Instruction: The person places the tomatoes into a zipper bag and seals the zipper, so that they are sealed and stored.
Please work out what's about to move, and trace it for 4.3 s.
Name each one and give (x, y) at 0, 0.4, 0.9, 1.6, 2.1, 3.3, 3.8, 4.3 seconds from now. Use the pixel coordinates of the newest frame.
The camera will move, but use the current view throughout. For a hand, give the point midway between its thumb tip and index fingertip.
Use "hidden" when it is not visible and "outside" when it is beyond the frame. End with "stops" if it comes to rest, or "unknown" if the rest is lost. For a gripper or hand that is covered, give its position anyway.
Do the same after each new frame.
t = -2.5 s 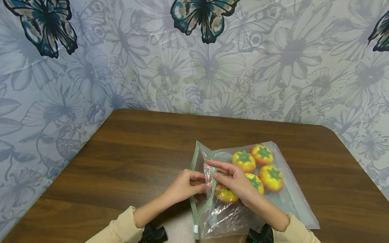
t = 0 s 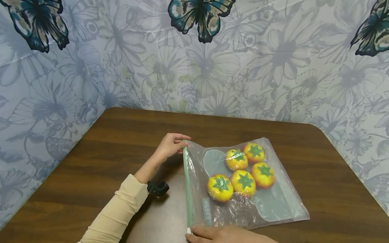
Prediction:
clear zipper bag with green seal: (239, 184) (238, 185) (238, 188) (234, 181) (227, 182) (216, 173) (217, 174) (211, 175)
yellow-red tomato: (220, 188) (220, 188) (220, 188) (218, 183) (203, 182) (196, 160) (205, 161) (205, 162)
left hand: (188, 141) (181, 164) (190, 192) (193, 210) (161, 189) (162, 118) (165, 118) (160, 118)
right hand: outside (203, 187) (183, 143) (193, 129) (213, 119) (267, 108) (190, 110) (163, 118)

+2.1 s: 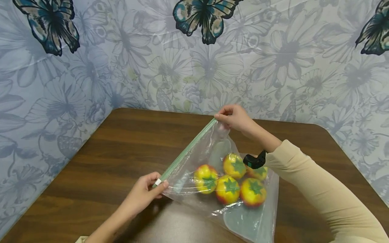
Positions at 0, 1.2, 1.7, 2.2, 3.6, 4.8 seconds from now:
clear zipper bag with green seal: (230, 180) (219, 170) (220, 171) (214, 171) (202, 169) hidden
yellow-red tomato: (206, 179) (200, 157) (208, 157) (208, 159) (201, 156) hidden
left hand: (166, 186) (167, 117) (169, 117) (164, 116) (155, 111) unknown
right hand: (216, 118) (269, 107) (193, 109) (167, 116) (228, 112) unknown

